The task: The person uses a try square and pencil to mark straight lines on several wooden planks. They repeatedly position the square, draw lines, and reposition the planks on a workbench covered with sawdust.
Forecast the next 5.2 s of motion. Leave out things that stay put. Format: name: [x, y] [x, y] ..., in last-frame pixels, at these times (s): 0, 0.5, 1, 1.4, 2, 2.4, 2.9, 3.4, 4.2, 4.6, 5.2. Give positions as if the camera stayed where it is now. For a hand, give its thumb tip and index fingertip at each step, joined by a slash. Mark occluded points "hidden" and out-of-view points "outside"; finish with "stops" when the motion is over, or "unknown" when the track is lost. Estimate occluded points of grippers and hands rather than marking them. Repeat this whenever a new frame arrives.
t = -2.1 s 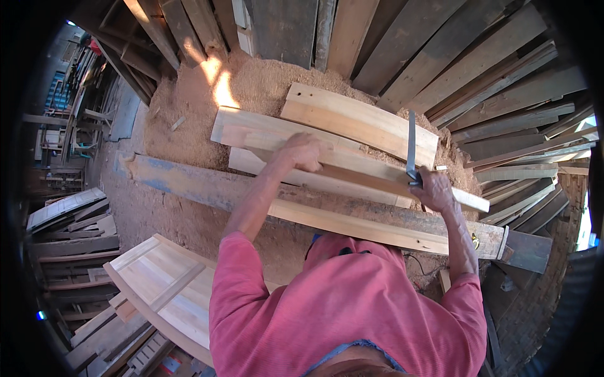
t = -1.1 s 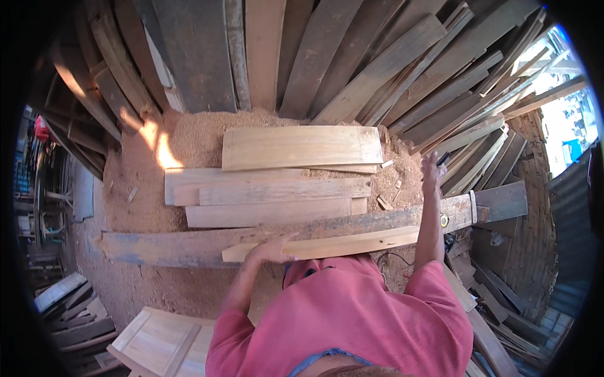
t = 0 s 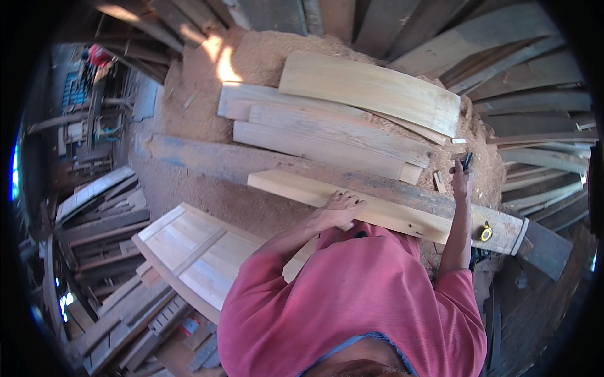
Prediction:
yellowish wooden plank with knots: [363, 207] [368, 194] [371, 181] [369, 187] [361, 209] [360, 210] [354, 210] [357, 208] [342, 185] [342, 179] [347, 172]
metal try square with black handle: [464, 159] [436, 157] [439, 162] [440, 173] [428, 206] [425, 200] [422, 194] [415, 187] [405, 181] [340, 163] [291, 184]
left hand: [350, 220]/[361, 203] [363, 200]/[366, 185] [344, 185]/[343, 160] [322, 186]/[318, 168] [307, 212]/[320, 200] [310, 215]/[321, 200] [300, 233]/[306, 230] [293, 207]/[298, 200] [292, 190]/[296, 197] [310, 192]/[312, 194] [290, 210]/[296, 206]
right hand: [456, 159]/[452, 170] [431, 166]/[434, 165] [440, 177]/[446, 175] [439, 187]/[445, 185] [419, 225]/[425, 223] [412, 218]/[419, 217] [410, 211]/[418, 212] [403, 206]/[411, 207] [394, 186]/[398, 193] [340, 187]/[348, 181] [328, 145]/[331, 141]

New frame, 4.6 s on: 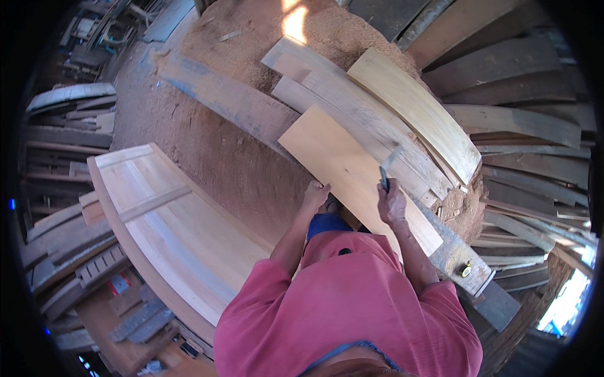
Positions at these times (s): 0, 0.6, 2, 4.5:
metal try square with black handle: [387, 165] [315, 166] [305, 154] [304, 155]
black pencil: hidden [375, 140] [312, 141] [305, 148]
left hand: [331, 182]/[327, 185] [303, 192]/[308, 190] [299, 176]/[302, 172] [300, 176]/[304, 170]
right hand: [378, 187]/[386, 184] [373, 143]/[375, 141] [314, 144]/[307, 140] [309, 148]/[304, 144]

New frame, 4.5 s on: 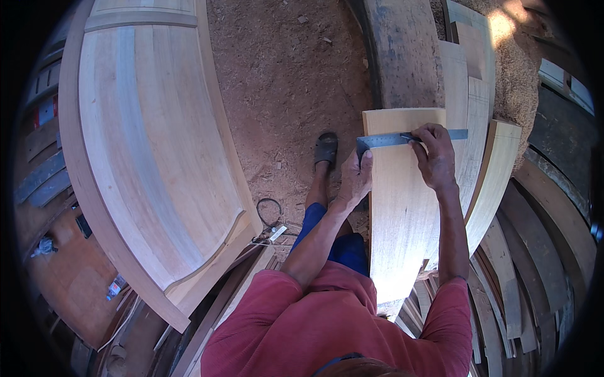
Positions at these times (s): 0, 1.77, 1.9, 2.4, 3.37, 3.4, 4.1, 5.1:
black pencil: [412, 138] [435, 134] [449, 131] [471, 133] [474, 134] [475, 135] [415, 142] [415, 141]
right hand: [415, 143]/[416, 134] [429, 132]/[429, 128] [445, 130]/[445, 125] [466, 132]/[465, 129] [470, 131]/[467, 127] [471, 130]/[469, 126] [414, 148]/[414, 135] [415, 145]/[415, 136]

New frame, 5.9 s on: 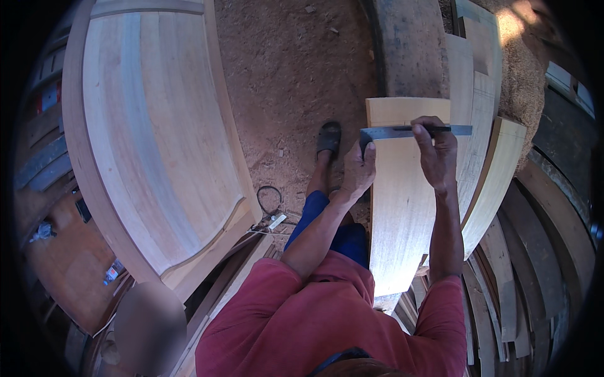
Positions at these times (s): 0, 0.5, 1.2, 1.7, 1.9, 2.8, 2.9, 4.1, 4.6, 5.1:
metal try square with black handle: [400, 132] [400, 132] [398, 132] [414, 139] [398, 129] [391, 127] stops
black pencil: [422, 128] [413, 126] [415, 124] [451, 175] [436, 171] [449, 141] stops
left hand: [372, 144]/[376, 137] [371, 144]/[374, 138] [369, 145]/[372, 139] [409, 186]/[401, 145] [436, 193]/[421, 147] [440, 173]/[443, 134] [441, 172]/[443, 133] unknown
right hand: [413, 129]/[412, 124] [407, 124]/[405, 123] [407, 122]/[404, 120] [432, 175]/[430, 159] [424, 165]/[428, 155] [444, 140]/[440, 138] stops

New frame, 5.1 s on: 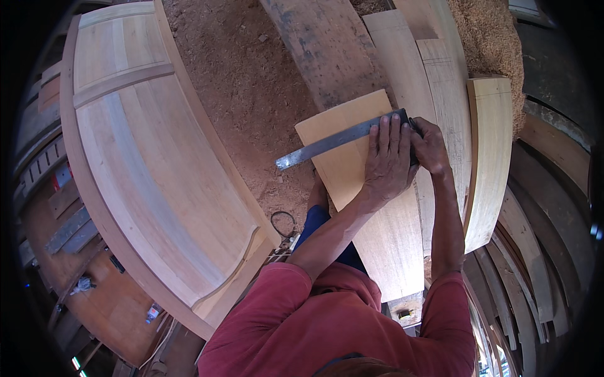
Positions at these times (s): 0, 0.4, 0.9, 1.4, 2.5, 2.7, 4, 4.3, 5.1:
metal try square with black handle: [345, 136] [346, 136] [348, 136] [343, 138] [344, 137] [345, 137] [345, 134] [347, 132] [456, 237]
black pencil: [415, 126] [415, 127] [390, 128] [330, 131] [330, 133] [363, 119] [413, 104] [410, 116] hidden
left hand: [416, 165]/[403, 126] [416, 165]/[402, 125] [396, 153]/[402, 131] [422, 165]/[420, 141] [421, 166]/[419, 143] [419, 162]/[417, 137] [416, 163]/[417, 134] [415, 162]/[414, 132] [352, 205]/[348, 193]
right hand: [407, 128]/[404, 127] [408, 129]/[405, 129] [386, 128]/[380, 124] [324, 136]/[324, 129] [328, 135]/[330, 130] [358, 122]/[359, 115] [404, 106]/[402, 101] [407, 118]/[406, 116] [436, 231]/[438, 235]

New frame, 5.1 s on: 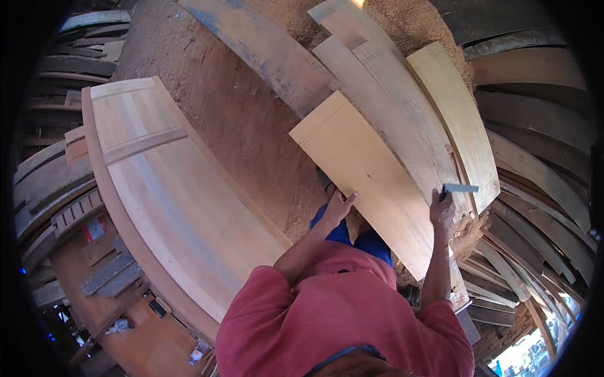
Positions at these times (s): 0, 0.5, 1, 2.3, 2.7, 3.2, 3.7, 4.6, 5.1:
yellowish wooden plank with knots: [376, 181] [367, 182] [379, 170] [407, 169] [412, 169] [387, 179] [382, 187] [375, 167] [375, 167]
metal try square with black handle: [456, 188] [430, 205] [409, 192] [430, 185] [446, 185] [435, 184] [472, 147] [351, 127] [349, 125]
left hand: [356, 193]/[352, 189] [360, 198]/[358, 192] [375, 188]/[372, 182] [366, 94]/[353, 80] [390, 78]/[379, 75] [365, 99]/[345, 91] [344, 116]/[334, 92] [399, 149]/[384, 118] [394, 146]/[379, 115]
right hand: [435, 190]/[441, 195] [402, 219]/[410, 219] [387, 210]/[396, 214] [414, 214]/[427, 203] [432, 207]/[441, 204] [417, 201]/[425, 203] [474, 180]/[475, 173] [386, 122]/[386, 122] [384, 123]/[383, 122]

